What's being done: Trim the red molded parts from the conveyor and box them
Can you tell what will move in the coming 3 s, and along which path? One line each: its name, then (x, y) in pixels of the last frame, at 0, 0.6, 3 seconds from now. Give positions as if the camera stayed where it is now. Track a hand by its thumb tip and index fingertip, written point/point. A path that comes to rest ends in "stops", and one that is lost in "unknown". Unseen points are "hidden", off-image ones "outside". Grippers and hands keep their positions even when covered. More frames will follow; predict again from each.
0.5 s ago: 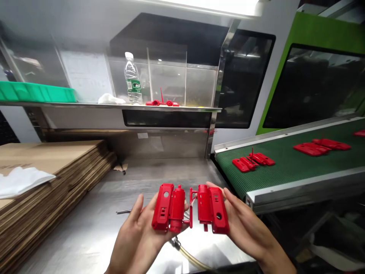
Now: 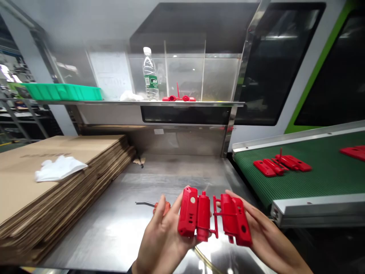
red molded plastic part: (194, 214) (172, 226) outside
red molded plastic part: (235, 218) (215, 221) (231, 227)
left hand: (167, 195)/(194, 188) (174, 219)/(173, 202) (148, 262)/(164, 251)
right hand: (247, 204)/(232, 193) (217, 231)/(209, 212) (195, 218)/(198, 215)

